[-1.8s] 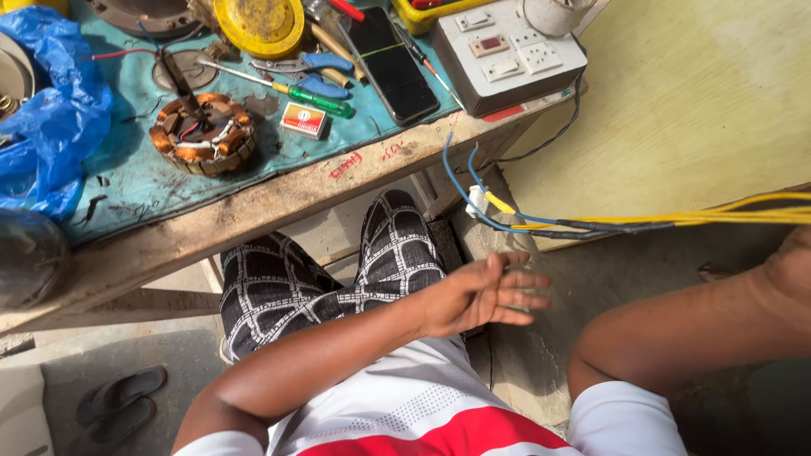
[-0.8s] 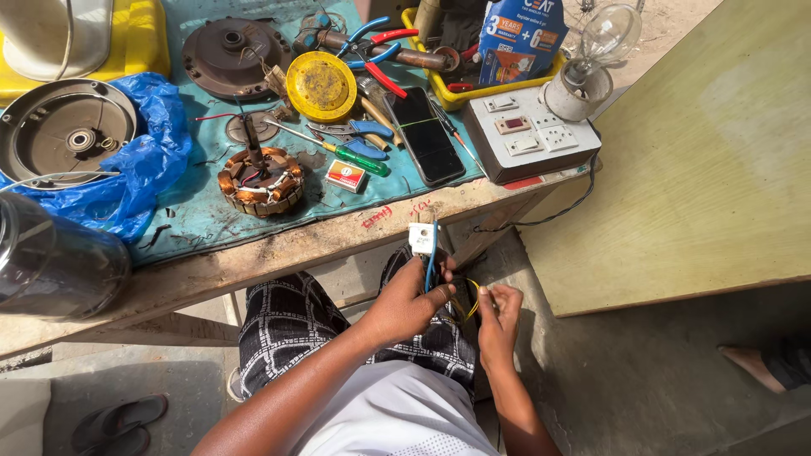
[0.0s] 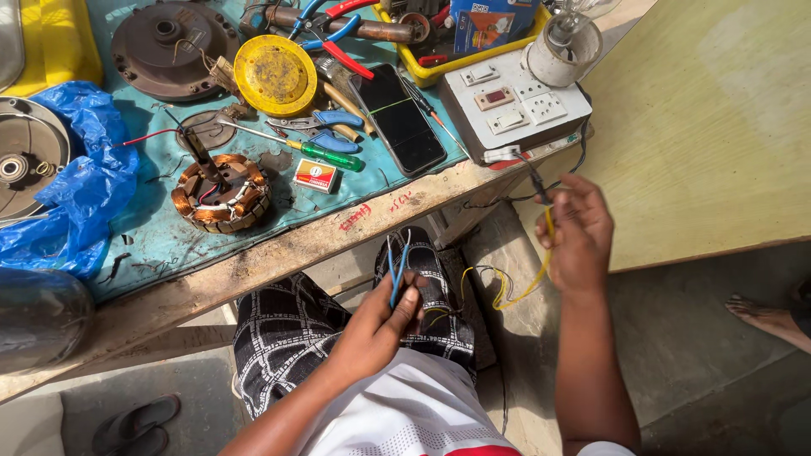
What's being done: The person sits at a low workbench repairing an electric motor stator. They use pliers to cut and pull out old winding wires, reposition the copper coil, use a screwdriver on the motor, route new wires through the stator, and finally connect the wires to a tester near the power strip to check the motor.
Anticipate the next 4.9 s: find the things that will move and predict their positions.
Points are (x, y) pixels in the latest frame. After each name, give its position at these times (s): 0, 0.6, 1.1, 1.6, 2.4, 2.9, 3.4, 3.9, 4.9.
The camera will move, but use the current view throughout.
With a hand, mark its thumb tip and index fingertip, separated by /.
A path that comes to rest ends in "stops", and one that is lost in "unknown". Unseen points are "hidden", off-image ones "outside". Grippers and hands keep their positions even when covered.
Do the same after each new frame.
yellow test cable with white plug and blue probes: (497, 294) (466, 247) (465, 247) (348, 314) (364, 266) (359, 259) (361, 261) (362, 257) (349, 251)
left hand: (415, 294)/(424, 288) (308, 290)/(307, 258) (310, 301)/(314, 274) (327, 293)/(328, 272) (227, 230)/(232, 218) (228, 222)/(235, 213) (223, 221)/(230, 212) (219, 224)/(227, 218) (213, 223)/(222, 215)
right hand: (558, 192)/(557, 178) (565, 72)/(574, 68) (552, 71)/(570, 67) (424, 228)/(424, 220) (384, 183)/(380, 181) (374, 183)/(370, 180) (373, 182)/(368, 179) (374, 180)/(369, 178) (335, 179)/(332, 174)

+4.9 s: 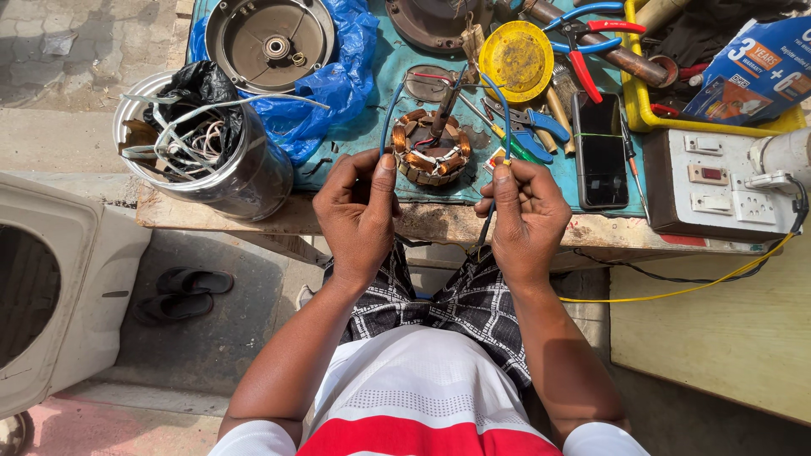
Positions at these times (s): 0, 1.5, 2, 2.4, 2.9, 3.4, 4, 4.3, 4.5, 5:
yellow test cable with white plug and blue probes: (482, 243) (500, 251) (476, 254) (476, 260) (495, 251) (506, 247) (562, 280) (559, 281) (560, 279) (546, 266)
left hand: (388, 163)/(393, 158) (438, 138)/(436, 128) (439, 139)/(437, 129) (413, 156)/(413, 157) (418, 153)/(420, 153) (432, 184)/(442, 184) (440, 235)/(449, 242) (450, 243)/(459, 249) (468, 248)/(476, 256) (537, 245)/(547, 248)
right hand: (501, 174)/(497, 168) (537, 189)/(528, 189) (493, 181)/(487, 184) (489, 184)/(482, 186) (528, 194)/(521, 190) (534, 206)/(532, 198) (700, 202)/(706, 193) (751, 169)/(768, 181) (801, 156)/(797, 171) (553, 260)/(553, 254)

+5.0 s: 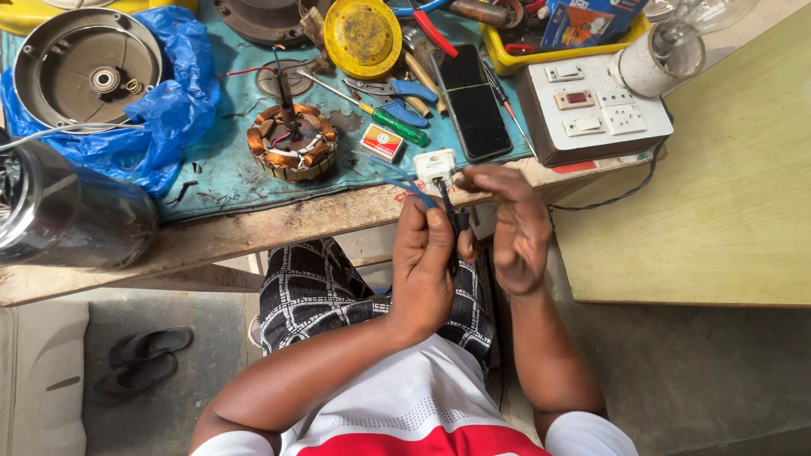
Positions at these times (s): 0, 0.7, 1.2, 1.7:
yellow test cable with white plug and blue probes: (454, 228) (528, 348) (602, 335) (731, 185)
left hand: (438, 211)/(452, 210) (331, 273)/(365, 281) (460, 254)/(477, 266) (402, 272)/(412, 285)
right hand: (471, 221)/(472, 215) (669, 320)/(716, 288) outside (759, 107)/(734, 129)

